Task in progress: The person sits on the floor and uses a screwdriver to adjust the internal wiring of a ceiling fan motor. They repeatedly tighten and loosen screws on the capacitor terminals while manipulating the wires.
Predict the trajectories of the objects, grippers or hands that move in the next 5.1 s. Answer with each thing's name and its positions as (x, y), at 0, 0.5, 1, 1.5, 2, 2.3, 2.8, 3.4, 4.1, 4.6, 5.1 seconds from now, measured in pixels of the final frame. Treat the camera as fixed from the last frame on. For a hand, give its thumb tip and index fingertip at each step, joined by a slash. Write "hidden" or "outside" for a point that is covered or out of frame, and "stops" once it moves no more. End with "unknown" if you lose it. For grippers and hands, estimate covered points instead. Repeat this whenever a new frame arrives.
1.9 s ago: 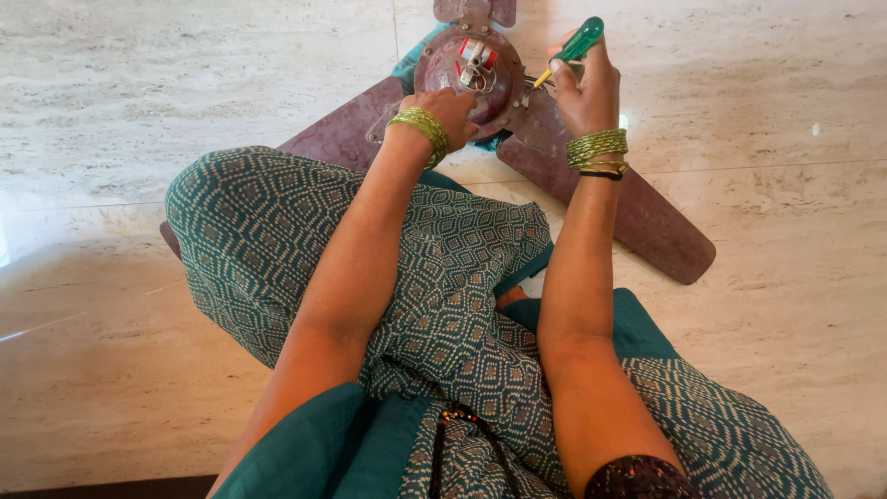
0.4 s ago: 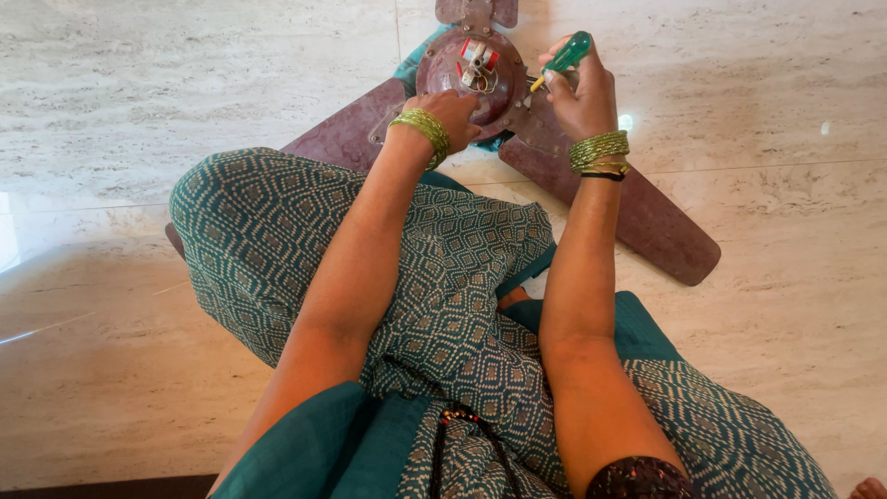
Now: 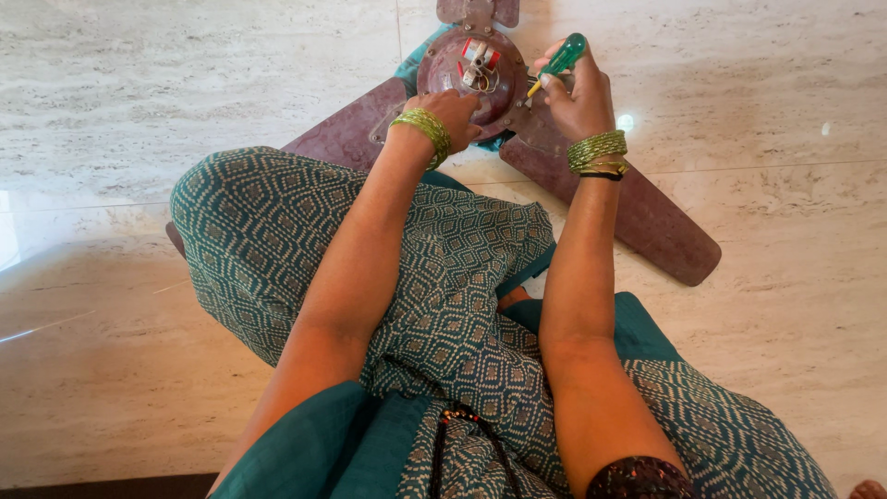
right hand: (548, 77)/(551, 52) (546, 74)/(547, 52) (549, 77)/(550, 54) (550, 74)/(552, 51) (549, 74)/(561, 34) (550, 70)/(591, 7) (556, 62)/(562, 16) (557, 45)/(560, 6) (557, 39)/(557, 20) (553, 36)/(550, 19) (569, 43)/(569, 3)

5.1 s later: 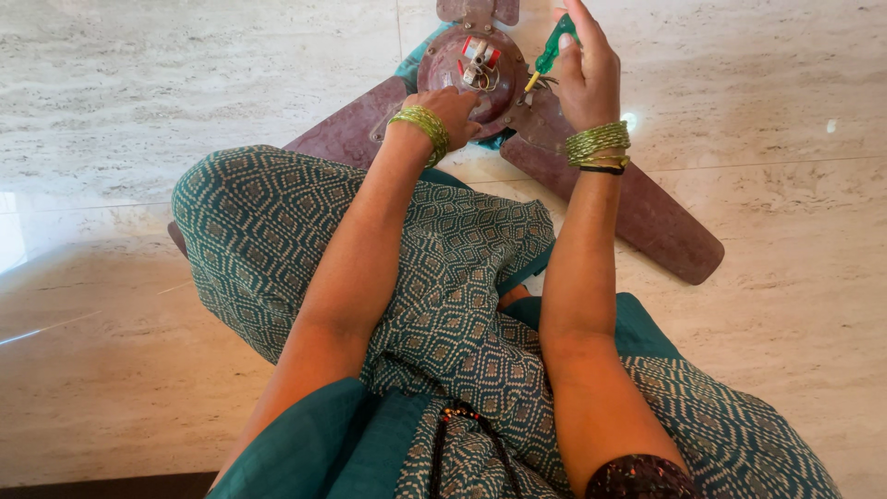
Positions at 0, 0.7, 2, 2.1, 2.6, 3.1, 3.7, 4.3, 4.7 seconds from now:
green-handled screwdriver: (547, 58) (549, 60) (463, 28) (464, 29) (490, 46) (548, 45) (556, 41) (553, 33) (545, 21)
left hand: (479, 128)/(473, 104) (478, 127)/(472, 104) (459, 43)/(458, 21) (459, 43)/(459, 22) (481, 65)/(483, 35) (505, 82)/(501, 71) (485, 90)/(479, 69) (473, 84)/(476, 76) (472, 125)/(462, 105)
right hand: (568, 39)/outside (551, 34)/(568, 16) (505, 143)/(544, 74) (505, 148)/(544, 81) (528, 74)/(536, 40) (582, 11)/(577, 10) (576, 13)/outside (593, 0)/outside (571, 1)/outside

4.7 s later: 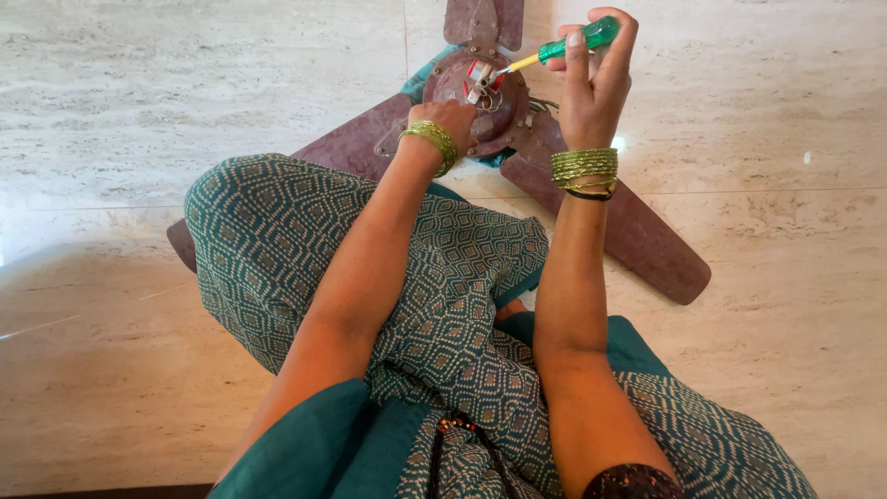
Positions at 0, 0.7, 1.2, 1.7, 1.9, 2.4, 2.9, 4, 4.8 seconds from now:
green-handled screwdriver: (553, 50) (518, 55) (519, 51) (511, 51) (507, 54) (518, 54) (508, 55) (541, 55) (533, 62)
left hand: (475, 143)/(467, 123) (477, 145)/(474, 122) (477, 146)/(472, 124) (477, 145)/(474, 123) (477, 145)/(472, 123) (478, 144)/(472, 122) (478, 144)/(468, 122) (480, 141)/(467, 97) (482, 145)/(466, 123)
right hand: (579, 33)/(592, 17) (524, 44)/(552, 8) (529, 42)/outside (533, 44)/outside (515, 42)/(532, 2) (523, 31)/(549, 5) (519, 41)/(540, 1) (549, 41)/(582, 0) (542, 49)/(563, 8)

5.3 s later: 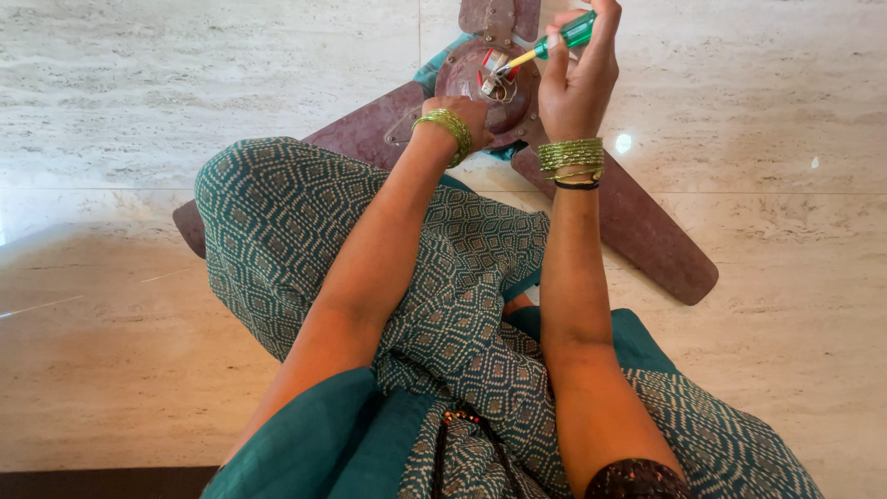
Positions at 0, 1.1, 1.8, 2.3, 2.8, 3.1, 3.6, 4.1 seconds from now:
green-handled screwdriver: (546, 46) (557, 55) (570, 58) (566, 57) (560, 60) (557, 62) (552, 64) (576, 50)
left hand: (491, 139)/(478, 120) (495, 143)/(478, 127) (493, 143)/(482, 125) (496, 144)/(482, 126) (503, 144)/(482, 127) (491, 146)/(481, 127) (487, 148)/(473, 130) (492, 128)/(478, 66)
right hand: (556, 31)/outside (569, 37)/(601, 1) (586, 49)/(613, 12) (588, 40)/(610, 7) (573, 47)/(602, 14) (572, 46)/(597, 15) (563, 47)/(589, 6) (594, 44)/(627, 7)

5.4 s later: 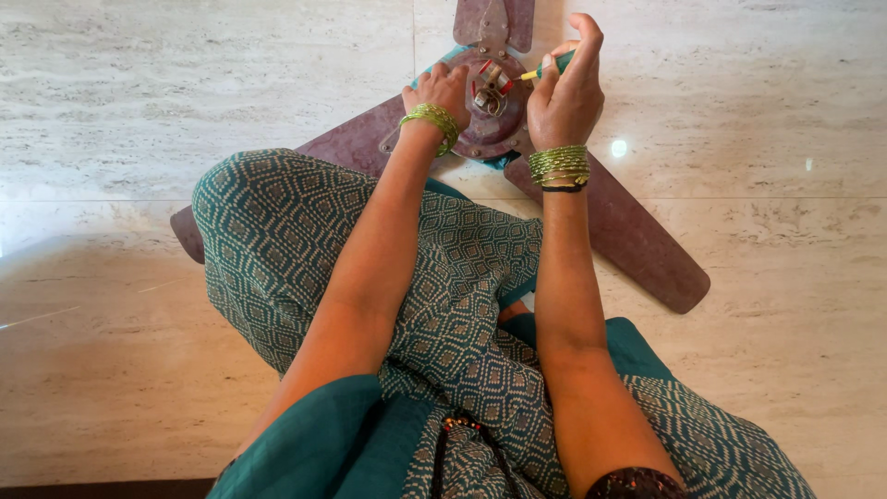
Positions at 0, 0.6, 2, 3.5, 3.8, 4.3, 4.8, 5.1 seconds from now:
green-handled screwdriver: (547, 68) (546, 75) (567, 76) (524, 108) (510, 94) stops
red and silver fan capacitor: (496, 76) (496, 76) (496, 76) (470, 77) (469, 74) (475, 66) stops
left hand: (455, 109)/(464, 71) (471, 127)/(458, 96) (477, 155)/(461, 127) (460, 89)/(454, 65) (468, 89)/(461, 63) (474, 84)/(473, 57) (465, 77)/(470, 60) (461, 72)/(470, 61)
right hand: (557, 65)/(579, 18) (555, 67)/(581, 23) (587, 66)/(619, 41) (506, 101)/(513, 83) (498, 93)/(496, 64) (496, 87)/(495, 74) (498, 88)/(496, 74) (494, 89)/(488, 58)

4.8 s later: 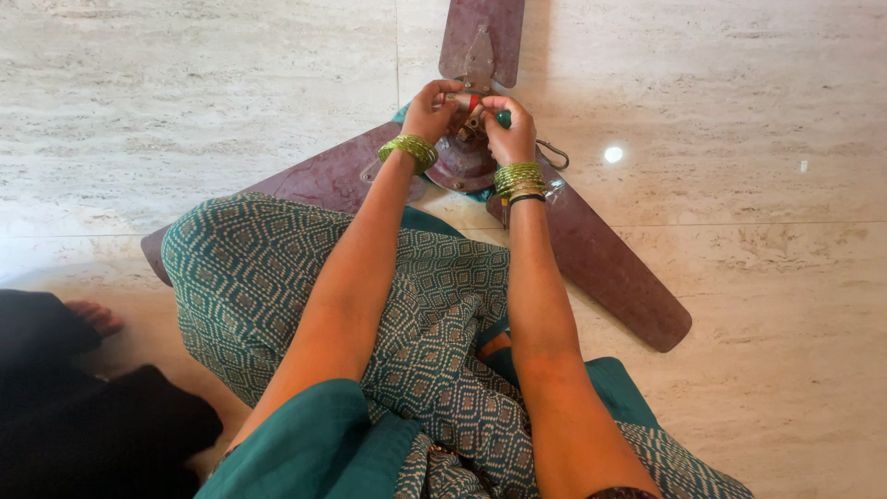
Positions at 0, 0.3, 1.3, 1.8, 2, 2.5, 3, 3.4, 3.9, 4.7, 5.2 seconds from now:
green-handled screwdriver: (503, 121) (498, 120) (504, 119) (500, 115) (497, 114) (496, 141) (496, 165) (494, 161) (501, 117) (498, 129) hidden
red and silver fan capacitor: (463, 101) (466, 102) (461, 95) (460, 89) (460, 90) (461, 95) (463, 88) (457, 86) stops
left hand: (454, 104)/(459, 88) (450, 99)/(458, 88) (449, 88)/(450, 76) (443, 83)/(449, 74) (444, 83)/(453, 75) (455, 94)/(455, 73) (457, 87)/(457, 60) (455, 84)/(449, 63) (463, 84)/(456, 59) (483, 116)/(442, 90) (476, 114)/(471, 109)
right hand: (486, 116)/(484, 102) (482, 117)/(476, 87) (486, 108)/(487, 99) (483, 109)/(480, 93) (479, 105)/(479, 78) (483, 108)/(482, 87) (481, 93)/(480, 85) (480, 97)/(475, 89) (483, 103)/(485, 96) (486, 110)/(490, 93) (474, 74)/(471, 104)

